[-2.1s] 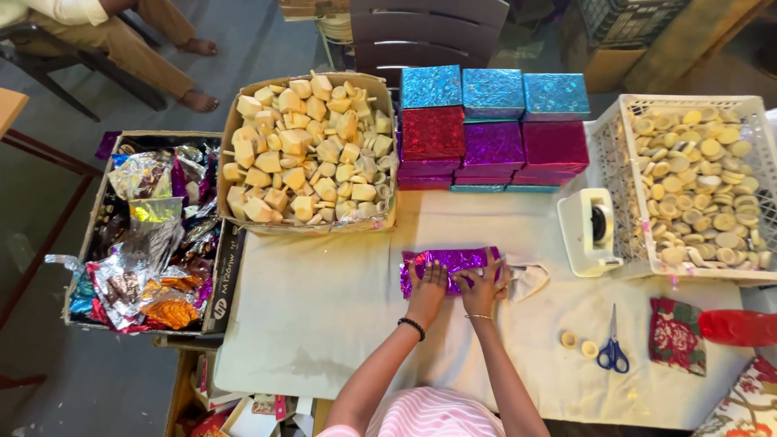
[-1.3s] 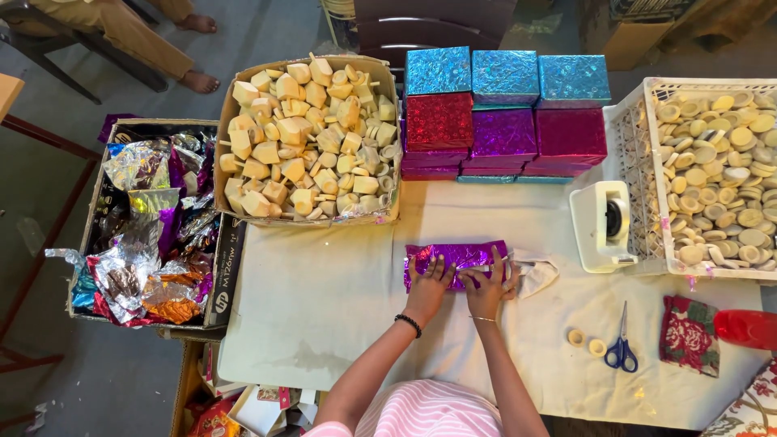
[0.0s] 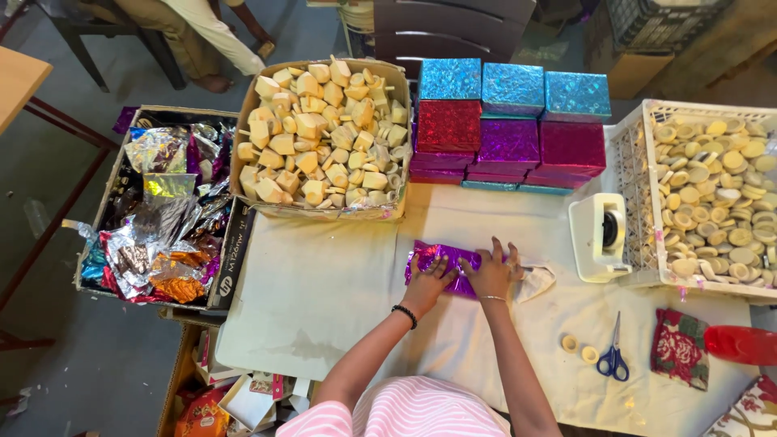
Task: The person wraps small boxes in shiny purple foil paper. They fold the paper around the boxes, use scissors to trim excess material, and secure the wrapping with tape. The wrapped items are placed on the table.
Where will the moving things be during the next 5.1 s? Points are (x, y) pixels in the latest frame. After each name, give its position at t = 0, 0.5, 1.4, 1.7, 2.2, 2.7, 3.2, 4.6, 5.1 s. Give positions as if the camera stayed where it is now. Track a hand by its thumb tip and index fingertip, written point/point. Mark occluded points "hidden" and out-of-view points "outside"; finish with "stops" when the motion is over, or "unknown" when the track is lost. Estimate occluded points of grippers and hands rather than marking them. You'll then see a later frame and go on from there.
small box in purple foil paper: (452, 268) (445, 279) (471, 273) (460, 276) (460, 276) (460, 276) (460, 276) (470, 273) (470, 276)
left hand: (436, 282)/(456, 270) (425, 292)/(421, 271) (477, 283)/(490, 252) (558, 272)/(558, 257) (608, 266)/(602, 250) (609, 255)/(607, 263) (619, 263)/(612, 270) (437, 307)/(415, 275) (440, 300)/(429, 283)
right hand: (461, 264)/(476, 253) (474, 292)/(477, 287) (573, 302)/(575, 289) (620, 274)/(625, 261) (615, 253)/(614, 249) (619, 257)/(616, 255) (623, 263)/(618, 264) (610, 285)/(614, 287) (500, 327)/(521, 299)

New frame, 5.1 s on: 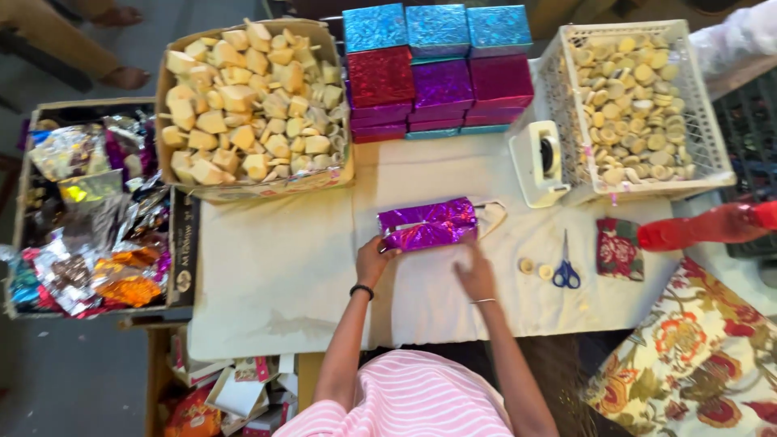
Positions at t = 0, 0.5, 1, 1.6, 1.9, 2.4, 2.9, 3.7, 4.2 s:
small box in purple foil paper: (427, 225) (426, 221) (426, 221) (433, 221) (429, 222) (412, 245) (426, 225) stops
left hand: (400, 252)/(388, 238) (418, 232)/(413, 212) (417, 225)/(416, 221) (419, 228)/(421, 221) (419, 234)/(421, 225) (406, 244)/(387, 228) (412, 230)/(404, 206) (421, 214)/(416, 207) (417, 209)/(414, 210)
right hand: (458, 263)/(472, 232) (428, 237)/(434, 231) (423, 220)/(427, 216) (424, 214)/(453, 189) (429, 212)/(443, 186) (423, 233)/(432, 230) (442, 227)/(450, 196) (441, 218)/(440, 201) (439, 208)/(439, 201)

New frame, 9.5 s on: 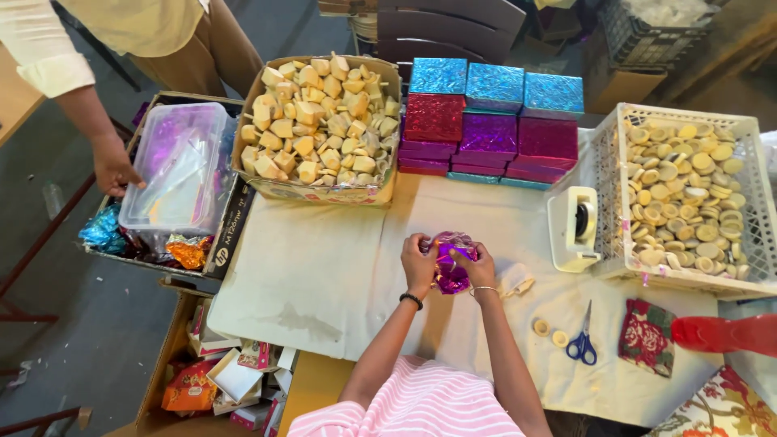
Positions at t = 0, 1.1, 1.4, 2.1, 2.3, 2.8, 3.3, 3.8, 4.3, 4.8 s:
left hand: (438, 241)/(428, 238) (438, 248)/(434, 242) (315, 211)/(289, 198) (398, 240)/(409, 235) (417, 234)/(439, 236) (428, 240)/(434, 235) (440, 242)/(439, 237) (438, 237)/(435, 232) (442, 241)/(445, 235) (442, 248)/(443, 234)
right hand: (452, 250)/(461, 246) (449, 249)/(460, 244) (451, 248)/(461, 245) (443, 249)/(454, 245) (442, 250)/(454, 245) (444, 247)/(454, 242) (446, 246)/(474, 234) (465, 245)/(471, 226) (470, 245)/(463, 234) (463, 237)/(461, 229)

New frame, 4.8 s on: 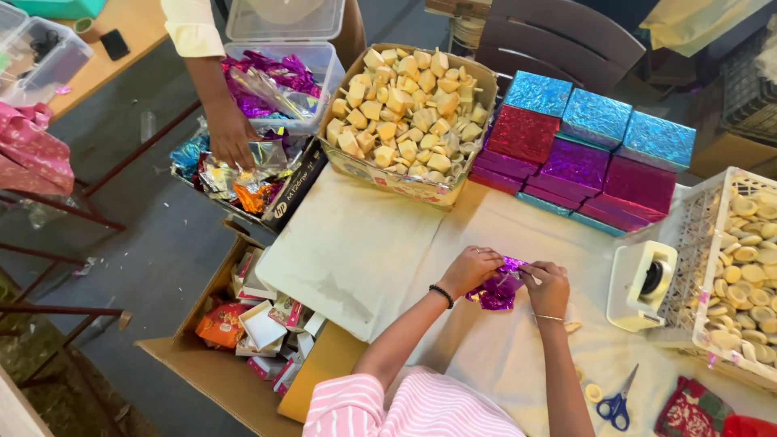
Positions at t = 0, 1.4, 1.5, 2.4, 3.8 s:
left hand: (497, 278)/(502, 264) (486, 263)/(492, 261) (488, 264)/(496, 262) (474, 275)/(481, 273) (482, 284)/(490, 279)
right hand: (522, 273)/(522, 265) (522, 282)/(516, 266) (527, 288)/(520, 269) (462, 115)/(455, 66) (643, 313)/(640, 312)

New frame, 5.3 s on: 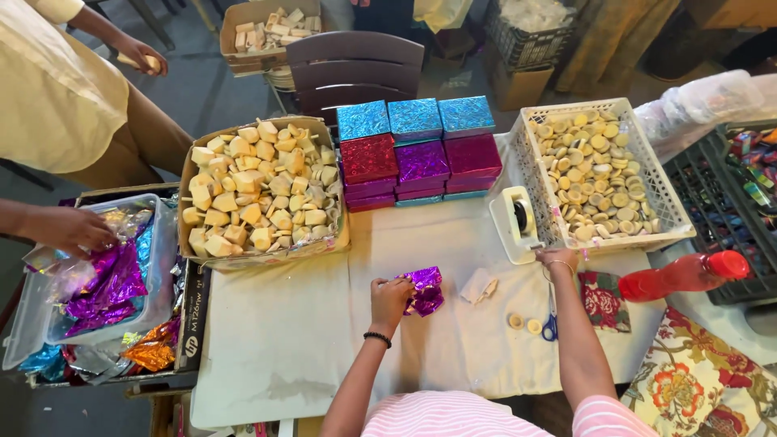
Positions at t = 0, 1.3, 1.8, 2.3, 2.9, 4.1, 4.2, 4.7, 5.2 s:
small box in purple foil paper: (420, 291) (421, 285) (422, 283) (423, 283) (421, 279) (412, 270) (414, 270) (416, 268) (413, 279)
left hand: (413, 288)/(413, 286) (409, 286)/(410, 284) (412, 285)/(411, 282) (413, 285)/(412, 282) (409, 282)/(411, 273) (403, 309)/(396, 305) (401, 314)/(395, 311) (407, 287)/(398, 266) (418, 289)/(416, 282)
right hand: (534, 251)/(539, 252) (430, 289)/(431, 285) (420, 281)/(450, 254) (421, 281)/(453, 262) (425, 286)/(454, 271) (439, 301)/(439, 290) (447, 302)/(443, 293) (432, 270)/(434, 261) (444, 269)/(456, 251)

